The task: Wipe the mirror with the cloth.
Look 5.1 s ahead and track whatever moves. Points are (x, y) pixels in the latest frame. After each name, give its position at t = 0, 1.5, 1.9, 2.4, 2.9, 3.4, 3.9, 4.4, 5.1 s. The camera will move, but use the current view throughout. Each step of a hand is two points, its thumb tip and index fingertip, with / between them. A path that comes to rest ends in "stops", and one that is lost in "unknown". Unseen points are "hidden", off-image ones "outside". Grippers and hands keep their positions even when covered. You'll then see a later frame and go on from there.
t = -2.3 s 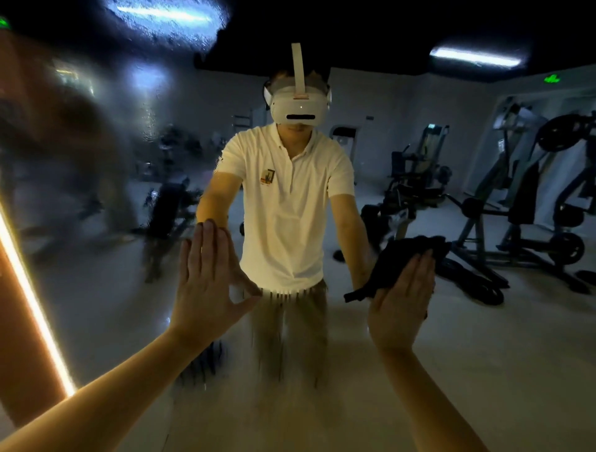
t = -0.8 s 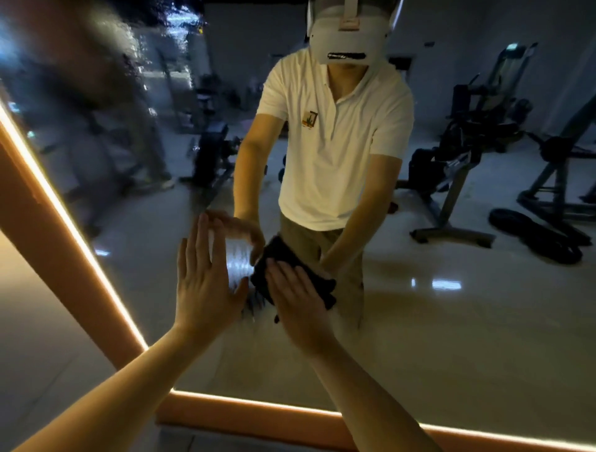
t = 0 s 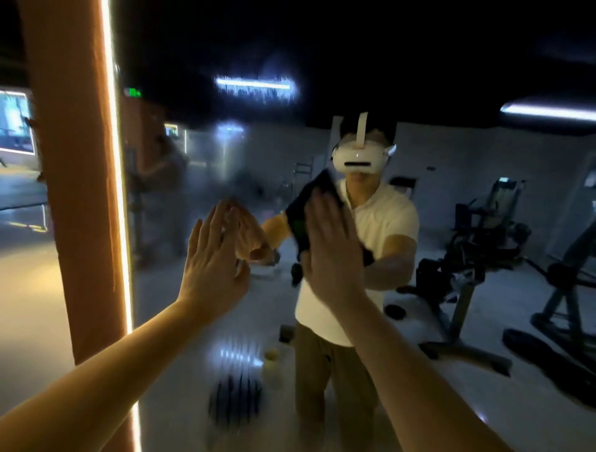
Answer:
black cloth: (321, 219) (259, 112) (351, 107) (199, 171) (278, 176) (245, 296) (272, 245) (275, 274) (244, 357)
left hand: (241, 261)/(230, 210) (229, 208)/(218, 154) (234, 212)/(190, 141) (187, 212)/(170, 162) (224, 245)/(217, 204) (207, 278)/(204, 233) (239, 307)/(198, 234) (239, 318)/(201, 245) (211, 337)/(206, 303)
right hand: (308, 239)/(312, 198) (242, 133)/(245, 83) (328, 124)/(342, 75) (201, 201)/(189, 161) (271, 193)/(278, 154) (249, 316)/(231, 285) (264, 263)/(263, 224) (280, 293)/(271, 259) (238, 375)/(233, 346)

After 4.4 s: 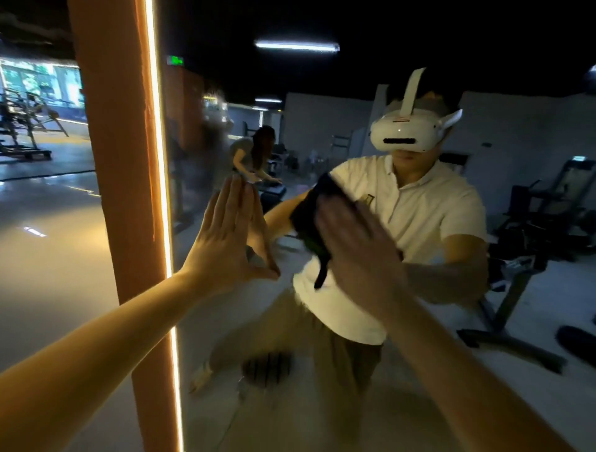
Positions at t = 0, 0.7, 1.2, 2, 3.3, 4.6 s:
black cloth: (328, 224) (285, 316) (238, 96) (250, 199) (254, 290) (202, 272)
left hand: (285, 271)/(244, 186) (251, 291)/(247, 253) (202, 142)/(203, 106) (249, 225)/(258, 177) (258, 310)/(263, 269) (219, 295)/(203, 249)
right hand: (332, 247)/(324, 205) (278, 334)/(274, 303) (222, 123)/(234, 56) (281, 211)/(285, 179) (267, 301)/(283, 262) (310, 334)/(316, 316)

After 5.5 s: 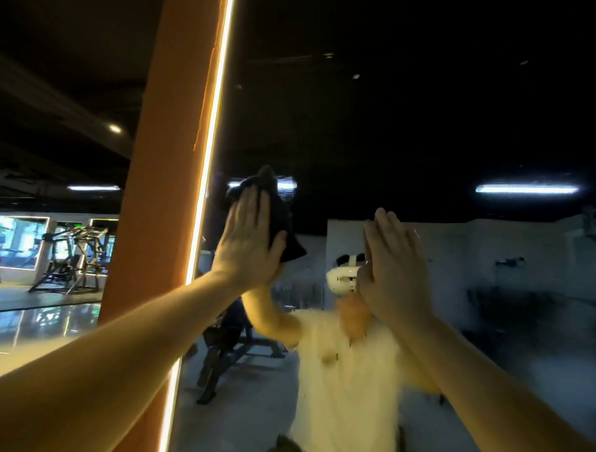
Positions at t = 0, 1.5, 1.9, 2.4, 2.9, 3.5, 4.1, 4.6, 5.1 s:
black cloth: (265, 216) (218, 281) (375, 301) (240, 260) (380, 287) (277, 346) (293, 395) outside outside
left hand: (282, 230)/(262, 192) (234, 287)/(214, 252) (401, 329)/(385, 272) (260, 274)/(236, 235) (398, 313)/(387, 259) (304, 356)/(270, 315) (316, 412)/(287, 363) outside/(368, 428) outside
right hand: (365, 264)/(373, 220) (404, 323)/(408, 286) (439, 329)/(434, 291) (398, 337)/(402, 303) (438, 318)/(424, 294) (422, 401)/(413, 366) (430, 419)/(419, 384) (425, 428)/(412, 390) (424, 435)/(414, 389)

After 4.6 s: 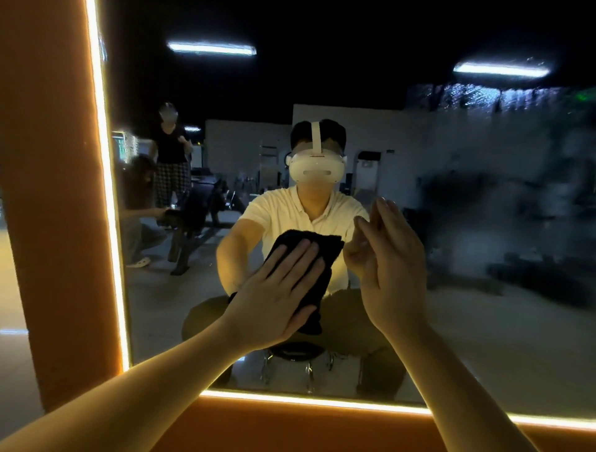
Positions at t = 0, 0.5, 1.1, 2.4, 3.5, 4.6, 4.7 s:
black cloth: (300, 275) (307, 302) (283, 317) (180, 357) (228, 358) (233, 258) (219, 239)
left hand: (313, 298)/(318, 255) (315, 324)/(323, 281) (309, 334)/(288, 294) (207, 379)/(176, 336) (244, 380)/(231, 336) (243, 283)/(242, 230) (234, 260)/(227, 206)
right hand: (369, 249)/(361, 221) (367, 253)/(363, 219) (367, 308)/(359, 265) (315, 330)/(306, 295) (331, 298)/(317, 277) (316, 233)/(318, 195) (320, 219)/(323, 181)

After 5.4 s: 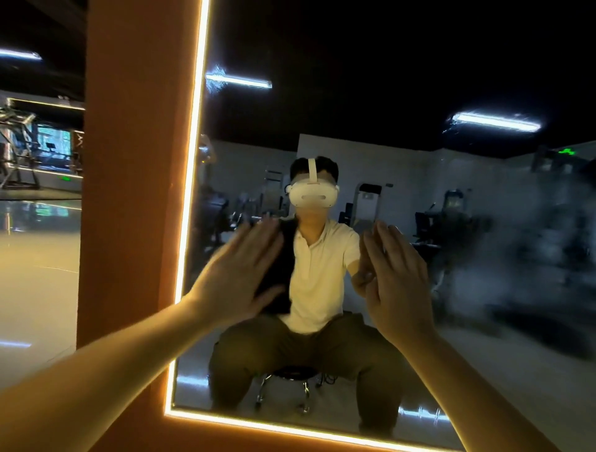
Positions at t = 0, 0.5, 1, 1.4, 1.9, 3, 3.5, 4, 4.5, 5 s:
black cloth: (270, 264) (355, 339) (367, 261) (452, 297) (448, 242) (380, 244) (311, 305) (394, 377) (308, 395) (432, 403)
left hand: (283, 279)/(278, 230) (351, 367)/(373, 318) (378, 283)/(380, 231) (457, 324)/(472, 274) (468, 257)/(458, 206) (393, 263)/(384, 211) (332, 313)/(293, 276) (405, 400)/(404, 355) (327, 419)/(311, 367) (438, 429)/(442, 381)
right hand: (370, 270)/(370, 234) (415, 276)/(416, 244) (445, 267)/(422, 244) (507, 266)/(498, 231) (505, 264)/(496, 231) (477, 277)/(486, 247) (449, 354)/(453, 308) (464, 395)/(464, 342) (464, 400)/(453, 353) (509, 404)/(502, 355)

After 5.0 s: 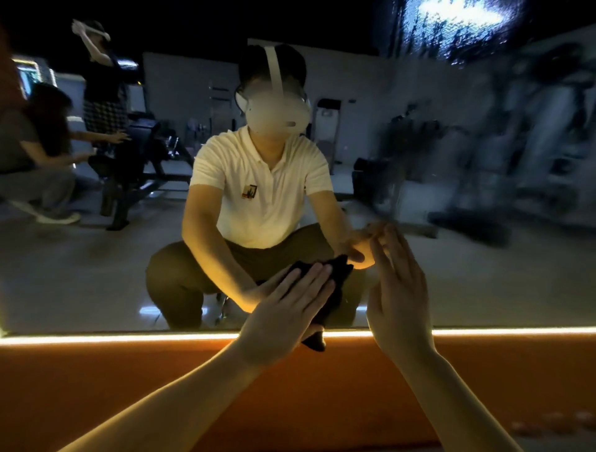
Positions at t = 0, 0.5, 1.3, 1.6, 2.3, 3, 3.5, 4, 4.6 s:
black cloth: (312, 294) (316, 294) (328, 258) (349, 263) (387, 293) (359, 276) (360, 121) (379, 45) outside
left hand: (318, 316)/(321, 271) (315, 312)/(328, 272) (334, 281)/(346, 229) (350, 287)/(365, 236) (397, 310)/(409, 275) (361, 301)/(385, 255) (390, 152)/(373, 73) (410, 70)/outside outside
right hand: (379, 283)/(376, 236) (383, 270)/(376, 232) (393, 270)/(381, 231) (418, 232)/(401, 205) (427, 191)/(416, 166) (451, 165)/(446, 127) (430, 162)/(437, 126) (445, 163)/(441, 128) (469, 126)/(505, 77)

